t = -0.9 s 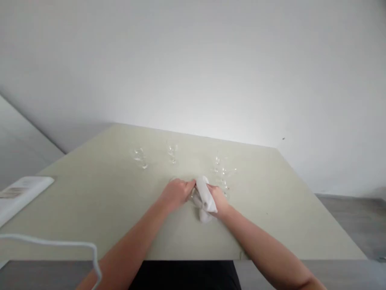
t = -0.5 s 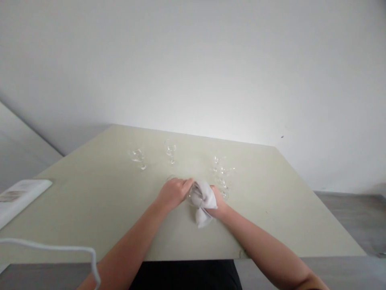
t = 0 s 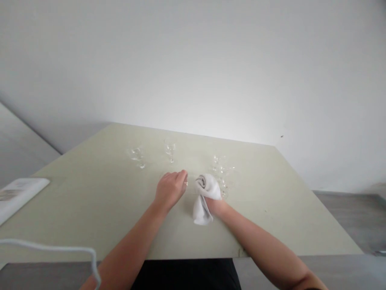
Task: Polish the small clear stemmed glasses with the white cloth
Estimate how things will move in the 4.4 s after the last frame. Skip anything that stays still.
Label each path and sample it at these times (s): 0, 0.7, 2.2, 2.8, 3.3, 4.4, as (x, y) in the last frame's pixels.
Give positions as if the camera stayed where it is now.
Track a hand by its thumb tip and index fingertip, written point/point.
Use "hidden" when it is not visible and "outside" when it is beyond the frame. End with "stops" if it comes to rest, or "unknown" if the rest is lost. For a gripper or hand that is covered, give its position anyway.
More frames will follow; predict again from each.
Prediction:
white cloth: (205, 197) (188, 208) (195, 194) (197, 192) (199, 197) hidden
small clear stemmed glass: (183, 182) (189, 185) (186, 187) (185, 187) (186, 186) (187, 171)
left hand: (183, 177)/(183, 179) (187, 184)/(186, 179) (187, 191)/(190, 183) (187, 189)/(189, 183) (188, 189)/(188, 181) (192, 176)/(190, 173)
right hand: (196, 188)/(195, 187) (190, 194)/(197, 174) (190, 194)/(192, 183) (191, 194)/(194, 187) (190, 192)/(194, 183) unknown

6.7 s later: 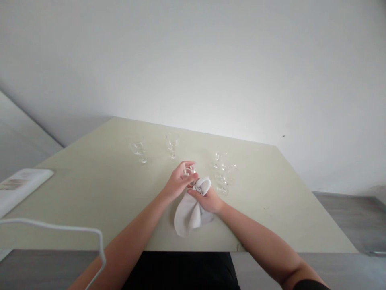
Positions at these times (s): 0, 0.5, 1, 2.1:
white cloth: (192, 209) (199, 207) (202, 200) (198, 215)
small clear stemmed glass: (190, 172) (189, 173) (182, 165) (206, 159)
left hand: (195, 171)/(193, 164) (191, 172)/(193, 162) (191, 172)/(182, 152) (212, 162)/(204, 152)
right hand: (189, 190)/(188, 187) (196, 186)/(187, 188) (186, 204)/(183, 208) (187, 216)/(188, 228)

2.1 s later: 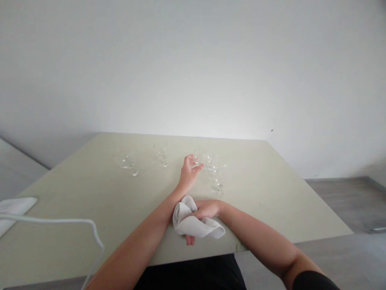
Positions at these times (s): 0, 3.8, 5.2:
small clear stemmed glass: (162, 155) (156, 163) (181, 199)
left hand: (204, 165)/(195, 157) (163, 168)/(157, 162) (176, 194)/(179, 192)

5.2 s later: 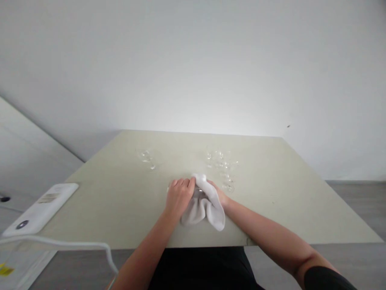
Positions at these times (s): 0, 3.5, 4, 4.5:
small clear stemmed glass: (194, 191) (193, 180) (192, 186) (191, 182)
left hand: (189, 186)/(192, 185) (199, 192)/(201, 182) (186, 183)/(195, 174) (197, 186)/(197, 174)

